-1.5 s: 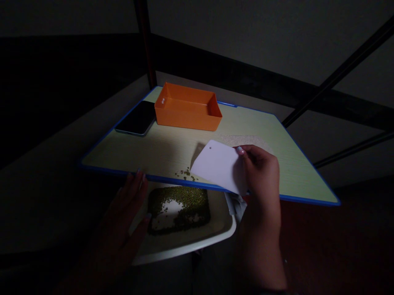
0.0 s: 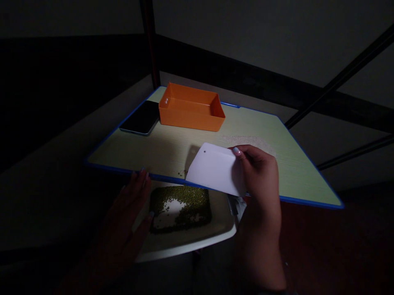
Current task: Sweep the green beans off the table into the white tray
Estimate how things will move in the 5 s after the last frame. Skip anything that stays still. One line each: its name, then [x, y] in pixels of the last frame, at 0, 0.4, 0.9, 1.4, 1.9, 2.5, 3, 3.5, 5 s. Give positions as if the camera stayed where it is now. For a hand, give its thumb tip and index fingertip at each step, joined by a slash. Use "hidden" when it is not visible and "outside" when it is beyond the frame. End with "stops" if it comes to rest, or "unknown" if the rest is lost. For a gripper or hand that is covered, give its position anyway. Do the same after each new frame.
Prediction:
white plastic scraper: [216, 168] [212, 165] [211, 163] [209, 165] [219, 168] [223, 165] [218, 164] [222, 165] [216, 168]
right hand: [236, 152]/[228, 153] [233, 151]/[224, 150] [231, 149]/[224, 149] [230, 149]/[221, 148] [241, 153]/[233, 152] [244, 150]/[237, 151] [241, 150]/[234, 150] [243, 150]/[236, 151] [237, 151]/[230, 151]

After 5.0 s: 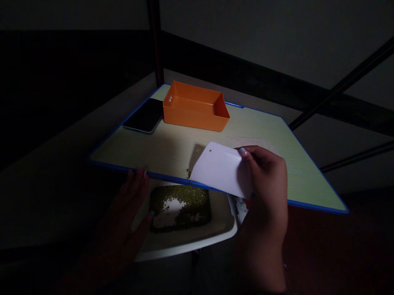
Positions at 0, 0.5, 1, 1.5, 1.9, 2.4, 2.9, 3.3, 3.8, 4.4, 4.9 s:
green beans: [189, 173] [188, 174] [188, 175] [188, 176] [186, 175] [184, 207] stops

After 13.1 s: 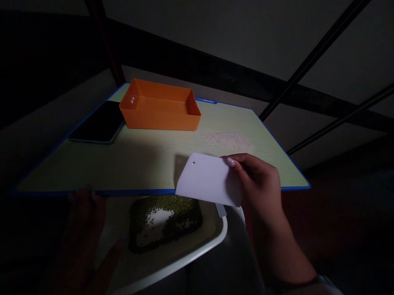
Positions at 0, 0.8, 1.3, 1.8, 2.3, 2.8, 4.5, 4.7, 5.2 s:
white plastic scraper: [209, 179] [213, 217] [297, 289] hidden outside [372, 81] [252, 79] [277, 81] [310, 117]
white tray: [165, 231] [160, 232] [175, 259] outside [345, 168] [306, 78] [228, 91] stops
green beans: [169, 220] [164, 228] [179, 269] outside [322, 175] [284, 105] hidden hidden hidden
left hand: [119, 233]/[101, 200] [106, 240]/[76, 214] [105, 276]/[109, 228] outside/[165, 248] [261, 166]/[235, 84] [253, 71]/[249, 22] [203, 62]/[193, 53] [172, 59]/[161, 50] [149, 84]/[140, 77]
right hand: [229, 162]/[222, 164] [231, 200]/[228, 201] unknown

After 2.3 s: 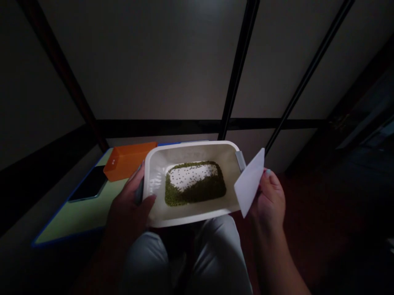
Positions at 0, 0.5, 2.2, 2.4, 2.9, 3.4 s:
white plastic scraper: [249, 183] [225, 134] [195, 129] [204, 130] [214, 151] [214, 159]
white tray: [193, 183] [192, 142] [179, 141] stops
orange tray: [128, 161] [128, 161] [128, 161] [128, 161] [131, 161] [122, 156]
green beans: [195, 187] [194, 151] hidden hidden hidden hidden
left hand: [153, 192]/[144, 165] [167, 145]/[161, 127] [159, 130]/[153, 126] [138, 137]/[131, 132] [125, 154]/[119, 151] [109, 148]/[100, 146]
right hand: [262, 170]/[258, 172] [237, 129]/[236, 131] [207, 123]/[207, 123] [212, 126]/[212, 127] [223, 144]/[225, 145] [223, 149]/[225, 151]

